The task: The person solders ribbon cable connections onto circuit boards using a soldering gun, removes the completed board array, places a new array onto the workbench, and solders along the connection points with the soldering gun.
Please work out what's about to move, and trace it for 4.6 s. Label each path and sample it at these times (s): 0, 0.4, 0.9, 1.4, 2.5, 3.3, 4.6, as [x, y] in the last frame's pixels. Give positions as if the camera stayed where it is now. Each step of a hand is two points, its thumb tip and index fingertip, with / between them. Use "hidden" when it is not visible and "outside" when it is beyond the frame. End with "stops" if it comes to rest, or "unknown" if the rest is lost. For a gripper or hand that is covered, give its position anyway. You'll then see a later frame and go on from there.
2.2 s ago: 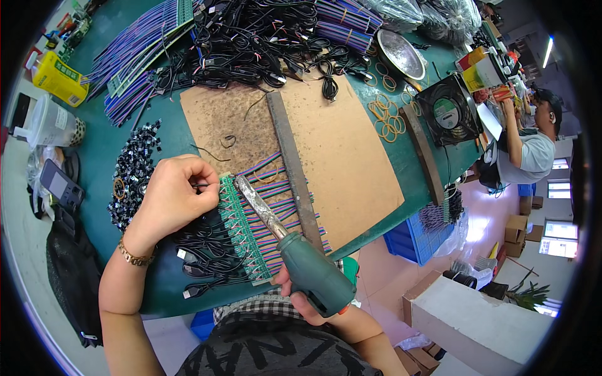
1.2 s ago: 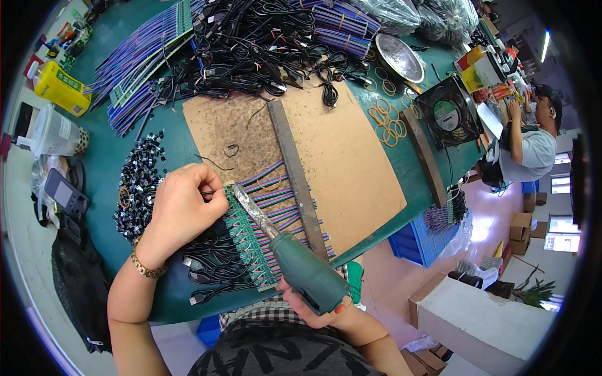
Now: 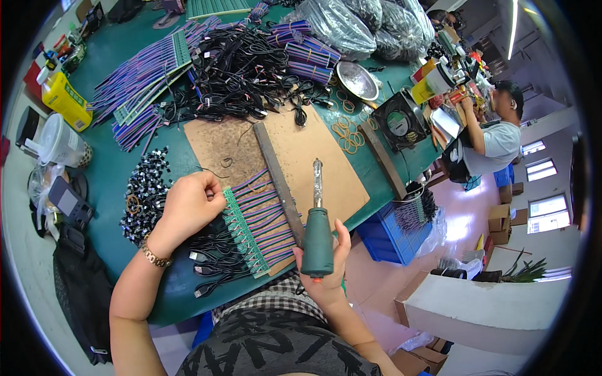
green soldering gun: [318, 230] [365, 211] [373, 197] [373, 195] [383, 178] [384, 162] [378, 197]
circuit board array with black USB cables: [244, 233] [242, 238] [152, 201] [83, 222] [241, 368] hidden hidden
circuit board array with ribbon cables: [144, 71] [144, 71] [144, 71] [144, 71] [144, 71] [144, 71] outside
long dark metal bar: [279, 183] [306, 173] [317, 173] [312, 170] stops
left hand: [215, 196]/[211, 195] [229, 212]/[222, 193] [85, 170]/[87, 158] [48, 205]/[51, 177] [230, 367]/[229, 357] [242, 326]/[237, 320] unknown
right hand: [294, 253]/[339, 221] [343, 228]/[393, 204] [348, 219]/[396, 190] [344, 215]/[386, 188] [385, 172]/[376, 151] [373, 181]/[369, 156] [347, 220]/[382, 190]

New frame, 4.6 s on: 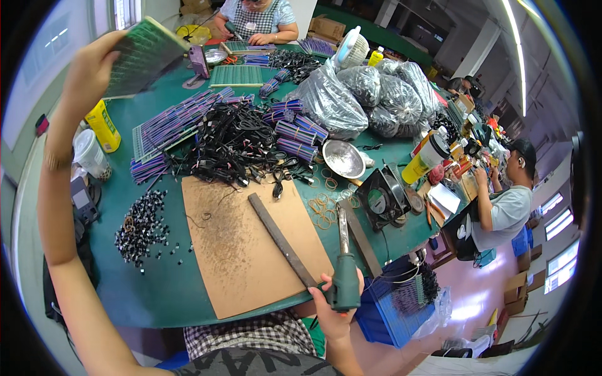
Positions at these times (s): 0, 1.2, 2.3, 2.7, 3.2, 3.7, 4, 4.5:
green soldering gun: [346, 273] [318, 246] [302, 281] [295, 262] [342, 322] [289, 373] [281, 367] [279, 372]
circuit board array with ribbon cables: [139, 61] [255, 278] [254, 271] stops
left hand: [112, 51]/[124, 35] [204, 313]/[219, 316] [190, 263]/[190, 261] [193, 272]/[197, 271] [205, 312]/[212, 309] [204, 321]/[208, 319] stops
right hand: [311, 291]/[352, 266] [307, 283]/[339, 242] [273, 306]/[279, 284] [276, 293]/[275, 268] [315, 348]/[322, 333] [272, 372]/[272, 367] [262, 375]/[263, 372] outside/[259, 365]

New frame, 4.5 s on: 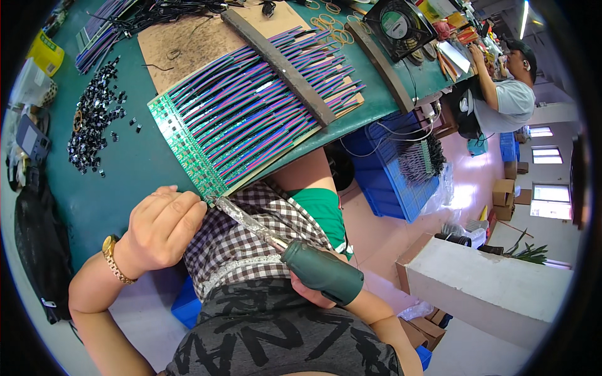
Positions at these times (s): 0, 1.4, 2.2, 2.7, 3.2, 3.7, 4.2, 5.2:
green soldering gun: [311, 265] [313, 271] [312, 270] [316, 273] [317, 273] [315, 272] [327, 261] [312, 248]
left hand: [196, 211]/[200, 205] [196, 209]/[198, 201] [193, 210]/[199, 203] [197, 213]/[198, 201] [192, 208]/[199, 201] [193, 208]/[200, 200] [192, 209]/[198, 201] [181, 190]/[188, 187]
right hand: [288, 277]/[284, 261] [292, 286]/[292, 266] [295, 281]/[291, 262] [296, 283]/[294, 263] [297, 280]/[296, 265] [296, 281]/[295, 268] [298, 279]/[289, 259] [291, 259]/[288, 252]

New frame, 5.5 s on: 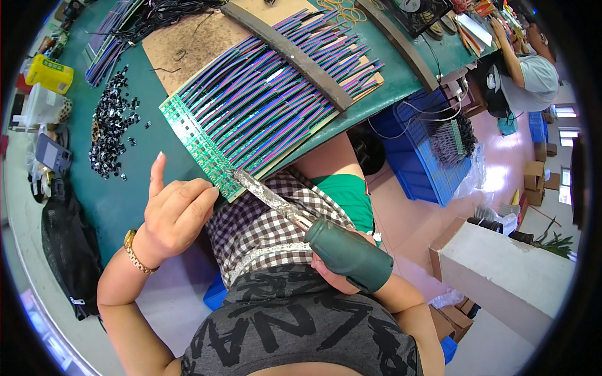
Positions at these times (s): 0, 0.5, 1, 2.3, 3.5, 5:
green soldering gun: [336, 246] [327, 254] [329, 257] [344, 256] [346, 248] [322, 253]
left hand: [207, 195]/[210, 189] [207, 197]/[211, 190] [209, 202]/[208, 190] [208, 204]/[212, 187] [147, 129]/[149, 117] [204, 188]/[205, 181]
right hand: [316, 260]/[311, 246] [312, 271]/[308, 250] [312, 268]/[311, 257] [318, 266]/[315, 250] [323, 255]/[324, 252] [305, 264]/[301, 247]

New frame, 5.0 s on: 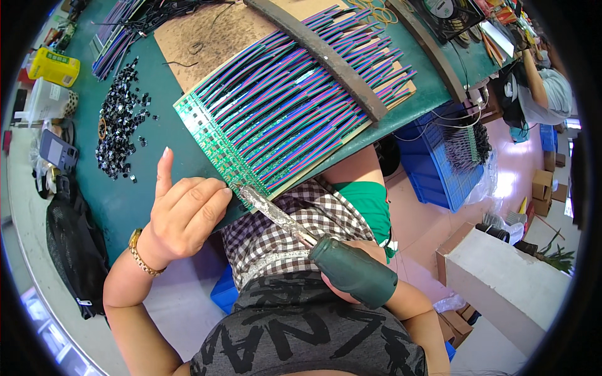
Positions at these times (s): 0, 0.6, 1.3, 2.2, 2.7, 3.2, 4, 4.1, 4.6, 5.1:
green soldering gun: [340, 263] [342, 263] [349, 264] [369, 265] [348, 264] [354, 266] [367, 256] [375, 248] [518, 163] outside
right hand: [322, 273]/[319, 257] [322, 273]/[324, 259] [330, 273]/[328, 262] [340, 283]/[336, 266] [331, 277]/[330, 266] [336, 281]/[329, 262] [334, 266]/[328, 259] [344, 260]/[336, 249] [482, 177]/[488, 146] outside

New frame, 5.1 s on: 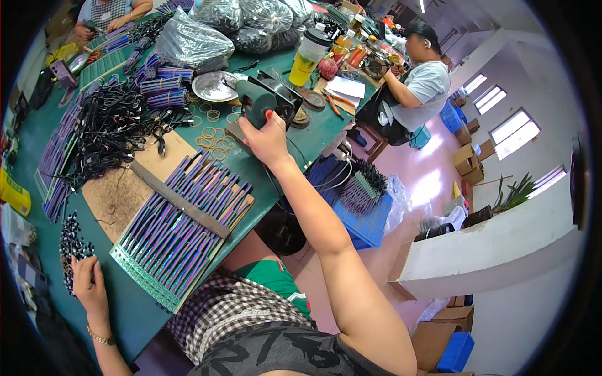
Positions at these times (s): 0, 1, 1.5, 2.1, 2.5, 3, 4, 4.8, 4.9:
green soldering gun: [254, 98] [263, 321] [259, 323] [257, 325] [260, 324] [267, 317] [286, 290] [246, 304] [244, 305]
left hand: [92, 264]/[92, 258] [151, 303]/[151, 297] [152, 304]/[152, 296] [151, 304]/[152, 296] [150, 303]/[152, 296] [149, 303]/[150, 295] [90, 260]/[89, 258] [138, 292]/[139, 287] [139, 291]/[141, 287]
right hand: [241, 118]/[247, 110] [249, 327]/[244, 322] [249, 332]/[240, 322] [250, 336]/[240, 324] [251, 335]/[242, 324] [251, 335]/[242, 321] [268, 311]/[261, 299] [233, 323]/[227, 312] [231, 321]/[225, 311]

